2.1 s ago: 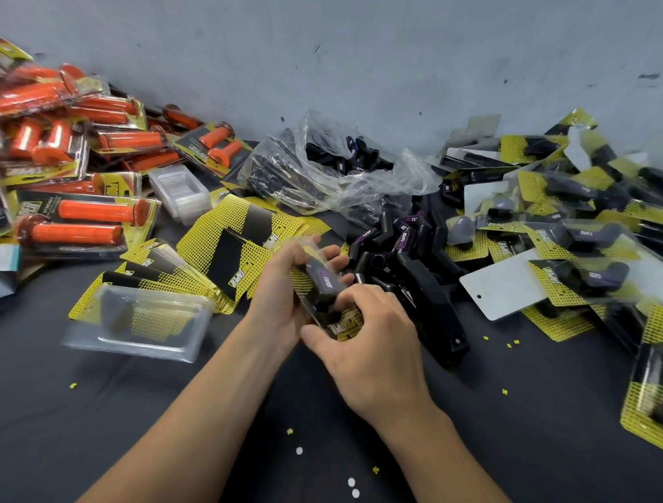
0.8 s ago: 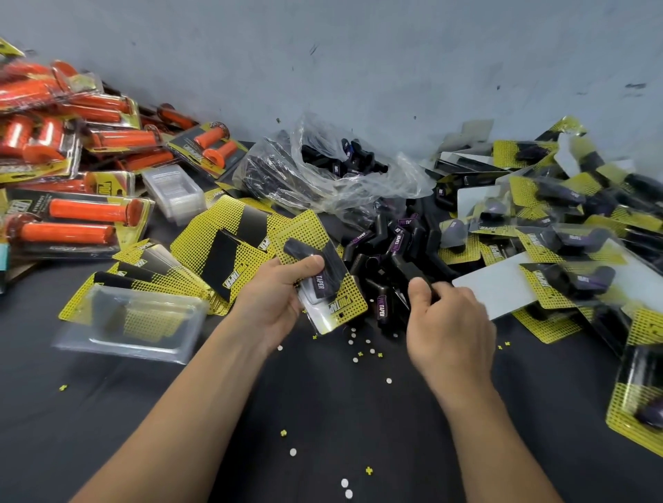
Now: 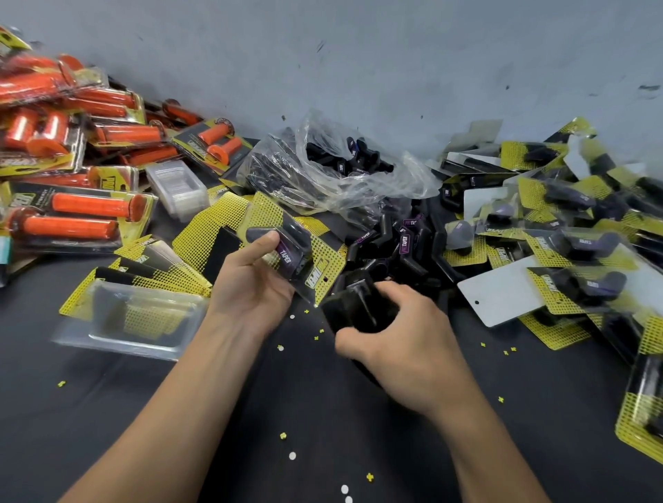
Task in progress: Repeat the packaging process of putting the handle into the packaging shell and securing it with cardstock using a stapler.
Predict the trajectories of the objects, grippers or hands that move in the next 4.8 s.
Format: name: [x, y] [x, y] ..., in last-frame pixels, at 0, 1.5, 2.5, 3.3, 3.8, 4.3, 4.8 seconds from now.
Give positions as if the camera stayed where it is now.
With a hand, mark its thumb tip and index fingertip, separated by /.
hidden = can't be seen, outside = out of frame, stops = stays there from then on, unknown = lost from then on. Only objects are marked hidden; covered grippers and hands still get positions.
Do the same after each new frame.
yellow blister pack with black handle: [293, 250] [317, 255] [319, 258] [321, 260] [318, 266] [346, 271] [370, 264]
black stapler: [363, 311] [350, 319] [357, 321] [364, 349] [418, 296] [428, 314] [439, 333]
left hand: [284, 238]/[296, 225] [315, 250]/[332, 238] [320, 252]/[334, 237] [329, 256]/[339, 243] [320, 250]/[326, 242] [290, 221]/[312, 219] [317, 248]/[331, 231]
right hand: [340, 339]/[355, 311] [336, 350]/[338, 315] [332, 336]/[346, 322] [338, 327]/[352, 326] [401, 288]/[414, 262] [381, 287]/[380, 291] [424, 283]/[404, 265]

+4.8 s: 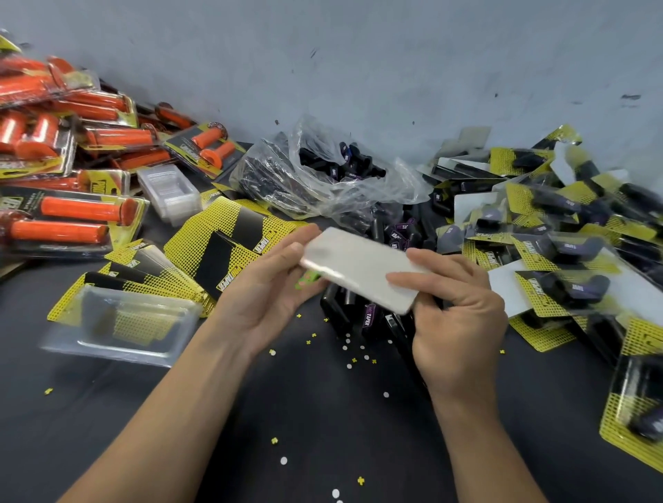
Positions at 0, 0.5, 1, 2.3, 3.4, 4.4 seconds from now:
yellow blister pack with black handle: [362, 269] [345, 282] [330, 285] hidden hidden hidden
black angled handle with purple label: hidden hidden hidden [332, 301] [326, 307] [309, 324]
stack of clear plastic shells: [123, 326] [123, 326] [123, 326] [123, 326] [123, 326] [119, 339]
left hand: [309, 253]/[323, 236] [303, 266]/[299, 222] [296, 256]/[303, 234] [266, 282]/[236, 231] [135, 277]/[144, 215] [129, 302]/[125, 295]
right hand: [414, 287]/[394, 270] [393, 290]/[397, 254] [326, 339]/[337, 271] [343, 322]/[338, 277] [325, 314]/[328, 290] [327, 323]/[327, 340]

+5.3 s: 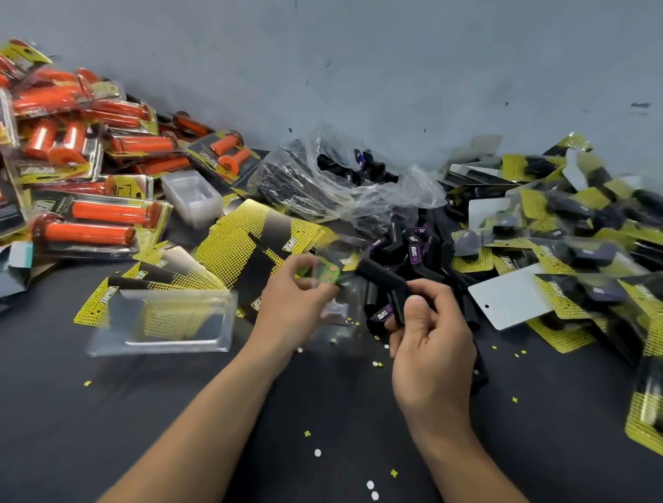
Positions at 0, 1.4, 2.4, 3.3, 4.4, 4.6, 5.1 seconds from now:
black angled handle with purple label: [391, 286] [365, 322] [324, 284] [245, 249] [306, 268] [305, 268] [306, 261]
clear plastic blister shell: [337, 298] [354, 344] [328, 314] [248, 255] [315, 304] [315, 294] [314, 279]
yellow and black backing card: hidden hidden [253, 283] [263, 307] [362, 309] [368, 309] [351, 342]
left hand: [334, 292]/[324, 266] [346, 353]/[370, 301] [334, 301]/[331, 264] [259, 257]/[236, 222] [314, 273]/[317, 264] [313, 273]/[318, 266] [319, 275]/[318, 272]
right hand: [418, 295]/[403, 288] [369, 327]/[368, 298] [365, 308]/[364, 274] [299, 334]/[287, 334] [382, 340]/[363, 348] [382, 349]/[372, 329] [377, 365]/[392, 371]

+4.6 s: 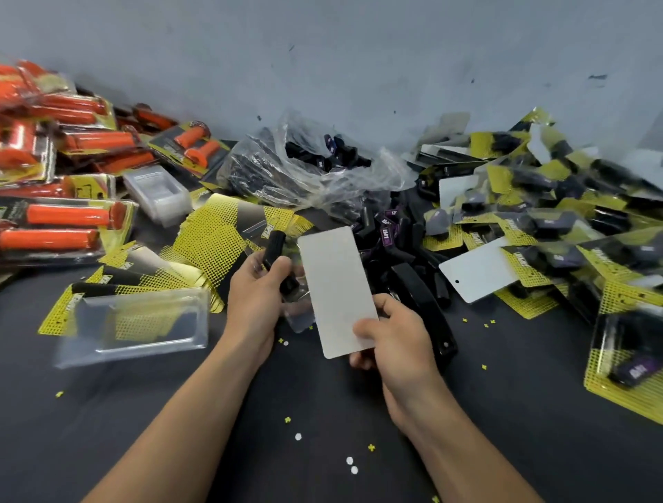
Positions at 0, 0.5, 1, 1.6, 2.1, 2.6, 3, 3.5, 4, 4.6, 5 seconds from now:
black angled handle with purple label: [278, 257] [277, 250] [286, 255] [331, 264] [328, 267] [338, 265] hidden hidden hidden [325, 283] [330, 282]
clear plastic blister shell: [290, 282] [287, 267] [295, 260] [332, 258] [331, 261] [337, 261] [334, 260] [339, 290] [340, 279] [321, 295] [332, 293]
yellow and black backing card: [339, 291] [322, 325] [326, 347] [347, 350] [347, 350] [348, 346] [334, 320] [338, 288] [340, 281] [321, 299] [331, 297]
left hand: [287, 261]/[291, 254] [292, 262]/[291, 260] [302, 266]/[299, 252] [310, 280]/[309, 273] [301, 290]/[307, 280] [323, 328]/[318, 254] [318, 296]/[314, 268] [331, 289]/[322, 309] [326, 273]/[310, 327] [331, 289]/[341, 296] [336, 304]/[341, 281]
right hand: [358, 330]/[347, 311] [354, 346]/[367, 350] [342, 335]/[340, 324] [352, 316]/[349, 332] [353, 312]/[369, 341] [354, 303]/[371, 343] [336, 323]/[336, 333] [352, 311]/[348, 347] [355, 321]/[353, 332] [351, 317]/[365, 333] [353, 333]/[358, 356]

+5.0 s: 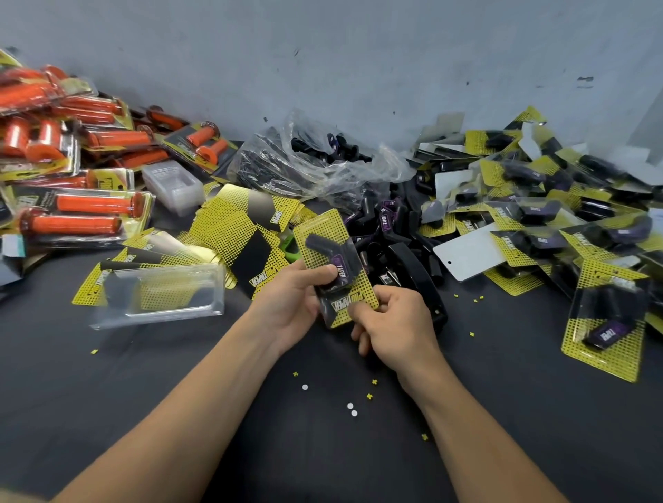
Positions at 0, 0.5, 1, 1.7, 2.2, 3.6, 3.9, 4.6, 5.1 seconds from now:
black stapler: [416, 279] [410, 272] [374, 291] [345, 303] [347, 303] [350, 294] [347, 292] [401, 279] [401, 279]
black angled handle with purple label: [334, 258] [317, 261] [290, 248] [282, 235] [307, 245] [305, 242] [307, 243] [321, 248] [497, 179]
clear plastic blister shell: [335, 269] [317, 268] [293, 252] [290, 233] [311, 240] [310, 237] [308, 238] [325, 252] [491, 178]
yellow and black backing card: [335, 267] [317, 266] [293, 250] [289, 231] [311, 238] [310, 235] [308, 236] [325, 250] [493, 177]
left hand: [338, 276]/[343, 260] [324, 281]/[315, 260] [301, 266]/[294, 245] [303, 256]/[307, 222] [329, 264]/[335, 242] [327, 261]/[335, 241] [321, 259]/[324, 234] [329, 263]/[335, 239] [303, 236]/[323, 240]
right hand: [353, 304]/[358, 323] [427, 261]/[431, 265] [356, 302]/[404, 264] [331, 338]/[343, 271] [332, 335]/[339, 280] [331, 324]/[355, 297] [334, 325]/[342, 284] [337, 286]/[348, 280] [438, 200]/[432, 202]

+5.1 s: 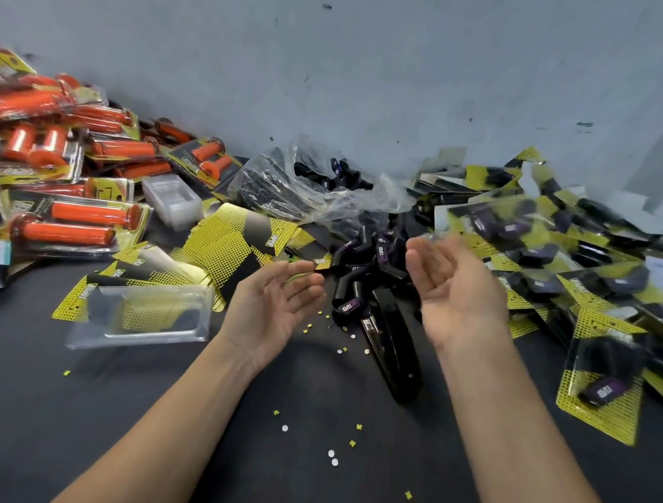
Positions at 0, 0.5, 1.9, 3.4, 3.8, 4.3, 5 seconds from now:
yellow and black backing card: hidden [241, 249] [331, 306] [335, 308] [349, 304] [352, 306] [371, 309]
clear plastic blister shell: hidden hidden [135, 310] [305, 289] [320, 299] [339, 285] [353, 297]
left hand: [295, 267]/[316, 271] [280, 284]/[284, 269] [303, 295]/[310, 253] [299, 254]/[303, 247] [327, 266]/[333, 260] [325, 256]/[334, 240] [369, 313]/[369, 307]
right hand: [435, 240]/[429, 242] [312, 278]/[298, 262] [329, 302]/[320, 307] [333, 304]/[322, 313] [347, 309]/[342, 299] [348, 300]/[341, 316] [351, 308]/[373, 351]

